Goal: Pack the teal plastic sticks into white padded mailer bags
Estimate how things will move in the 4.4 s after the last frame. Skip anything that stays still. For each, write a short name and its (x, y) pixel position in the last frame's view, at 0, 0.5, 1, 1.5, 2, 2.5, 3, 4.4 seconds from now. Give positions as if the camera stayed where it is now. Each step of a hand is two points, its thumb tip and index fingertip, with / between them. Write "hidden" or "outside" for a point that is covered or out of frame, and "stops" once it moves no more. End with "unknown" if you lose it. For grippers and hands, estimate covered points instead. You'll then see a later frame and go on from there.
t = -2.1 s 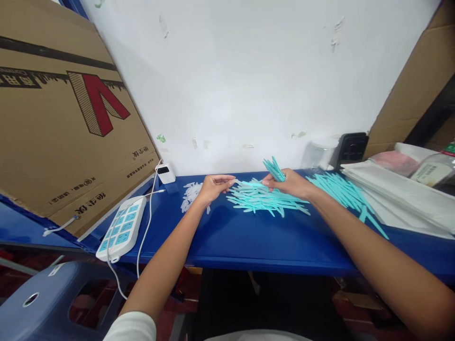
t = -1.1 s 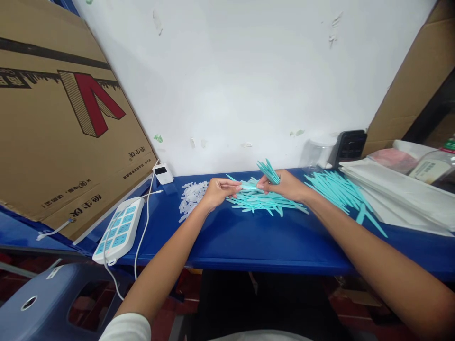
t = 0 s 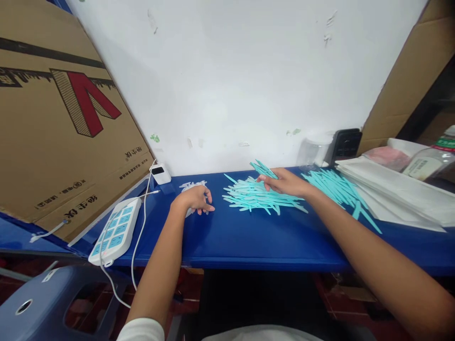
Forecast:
bunch of teal plastic sticks: (265, 170) (265, 172) (263, 177) (264, 176) (264, 176) (262, 179) (260, 178) (269, 170)
left hand: (216, 214)/(211, 204) (224, 202)/(220, 200) (231, 181)/(230, 179) (231, 178)/(230, 180) (233, 181)/(232, 181) (234, 183)/(231, 180) (239, 183)/(235, 173) (214, 198)/(207, 198)
right hand: (260, 177)/(262, 186) (259, 182)/(265, 185) (256, 187)/(266, 194) (258, 186)/(265, 193) (258, 186)/(264, 194) (257, 188)/(266, 195) (254, 185)/(259, 194) (263, 173)/(270, 183)

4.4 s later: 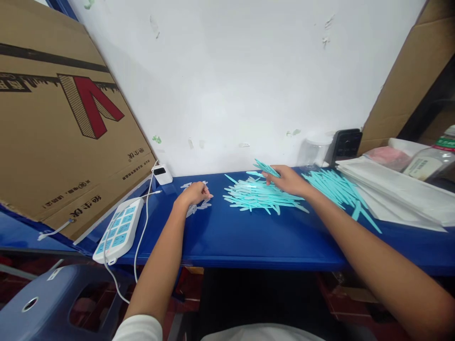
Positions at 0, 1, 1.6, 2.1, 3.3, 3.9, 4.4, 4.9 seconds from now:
bunch of teal plastic sticks: (268, 170) (262, 177) (261, 177) (262, 177) (260, 176) (263, 173) (270, 168) (266, 173)
left hand: (214, 198)/(208, 198) (235, 182)/(236, 182) (236, 183)/(236, 184) (237, 184)/(237, 184) (239, 180)/(236, 187) (237, 180)/(235, 183) (211, 178)/(210, 180) (213, 203)/(206, 201)
right hand: (262, 173)/(269, 183) (255, 186)/(263, 194) (256, 185)/(264, 195) (257, 186)/(265, 195) (253, 184)/(257, 192) (256, 178)/(260, 187) (264, 172)/(270, 178) (262, 177)/(268, 179)

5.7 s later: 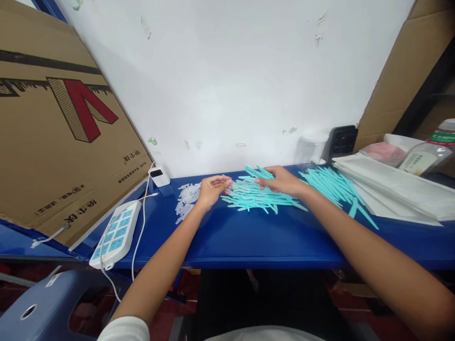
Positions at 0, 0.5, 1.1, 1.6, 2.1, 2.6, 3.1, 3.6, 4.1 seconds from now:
bunch of teal plastic sticks: (260, 173) (259, 175) (259, 178) (255, 183) (258, 177) (261, 175) (268, 169) (271, 161) (263, 168)
left hand: (233, 182)/(231, 181) (234, 185)/(231, 179) (236, 186)/(231, 181) (241, 192)/(236, 186) (242, 187)/(235, 184) (238, 184)/(234, 184) (209, 202)/(205, 199) (213, 207)/(207, 206) (220, 179)/(221, 176)
right hand: (253, 181)/(258, 182) (253, 184)/(258, 187) (253, 185)/(258, 186) (250, 191)/(259, 187) (252, 183)/(261, 185) (256, 180)/(265, 186) (266, 171)/(275, 177) (270, 164)/(273, 170) (261, 170)/(263, 178)

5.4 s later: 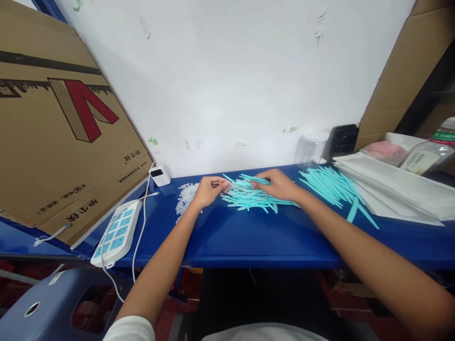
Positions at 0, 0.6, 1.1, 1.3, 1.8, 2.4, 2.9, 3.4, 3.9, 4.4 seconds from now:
bunch of teal plastic sticks: (257, 180) (254, 182) (263, 172) (267, 168) (266, 169) (258, 175) (256, 178) stops
left hand: (230, 183)/(230, 185) (238, 186)/(236, 190) (232, 179)/(231, 182) (222, 184)/(216, 187) (205, 212)/(202, 207) (226, 183)/(225, 185) (229, 183)/(229, 179) (230, 183)/(228, 181) (231, 185)/(229, 181) (233, 186)/(232, 185)
right hand: (252, 184)/(256, 191) (248, 187)/(252, 195) (256, 176)/(263, 186) (260, 174)/(267, 183) (262, 173)/(269, 176) (256, 180)/(260, 184) (252, 186)/(256, 189) (253, 186)/(255, 189) (253, 188)/(256, 189) (254, 192)/(257, 192)

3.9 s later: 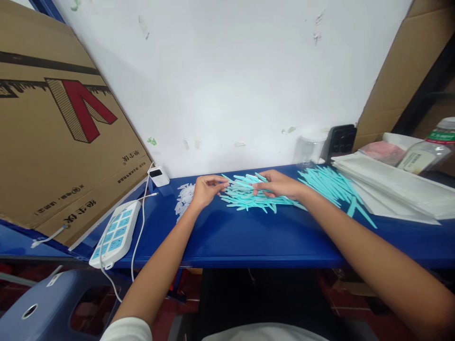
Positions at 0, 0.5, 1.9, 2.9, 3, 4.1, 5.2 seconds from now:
bunch of teal plastic sticks: (256, 180) (256, 181) (258, 175) (262, 161) (259, 166) (263, 174) (265, 170)
left hand: (230, 185)/(228, 181) (233, 186)/(231, 185) (235, 181)/(235, 182) (201, 180)/(199, 183) (201, 188)/(197, 189) (216, 182)/(215, 179) (232, 183)/(230, 182)
right hand: (252, 188)/(255, 189) (253, 192)/(256, 192) (250, 182)/(256, 183) (262, 167)/(263, 174) (260, 171)/(264, 173) (257, 181)/(263, 180) (256, 177)/(258, 182)

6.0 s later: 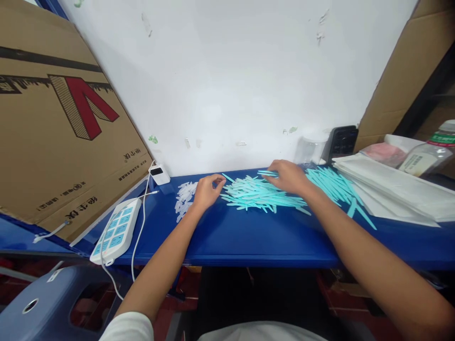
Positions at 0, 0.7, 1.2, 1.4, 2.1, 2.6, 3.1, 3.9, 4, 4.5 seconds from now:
bunch of teal plastic sticks: (269, 173) (295, 157) (260, 166) (250, 170) (260, 160) (264, 164) (257, 170) (257, 170) (255, 171) (260, 174)
left hand: (225, 181)/(226, 182) (254, 196)/(256, 189) (255, 196)/(259, 212) (251, 192)/(253, 208) (221, 180)/(218, 189) (206, 192)/(202, 190) (218, 179)/(217, 182) (228, 181)/(229, 181) (229, 182)/(229, 183) (215, 178)/(215, 179)
right hand: (264, 175)/(268, 175) (275, 150)/(271, 142) (238, 169)/(243, 158) (237, 171)/(239, 169) (256, 164)/(261, 173) (262, 167)/(263, 175) (253, 173)/(254, 182) (253, 174)/(254, 182) (251, 175)/(253, 184) (254, 175)/(260, 184)

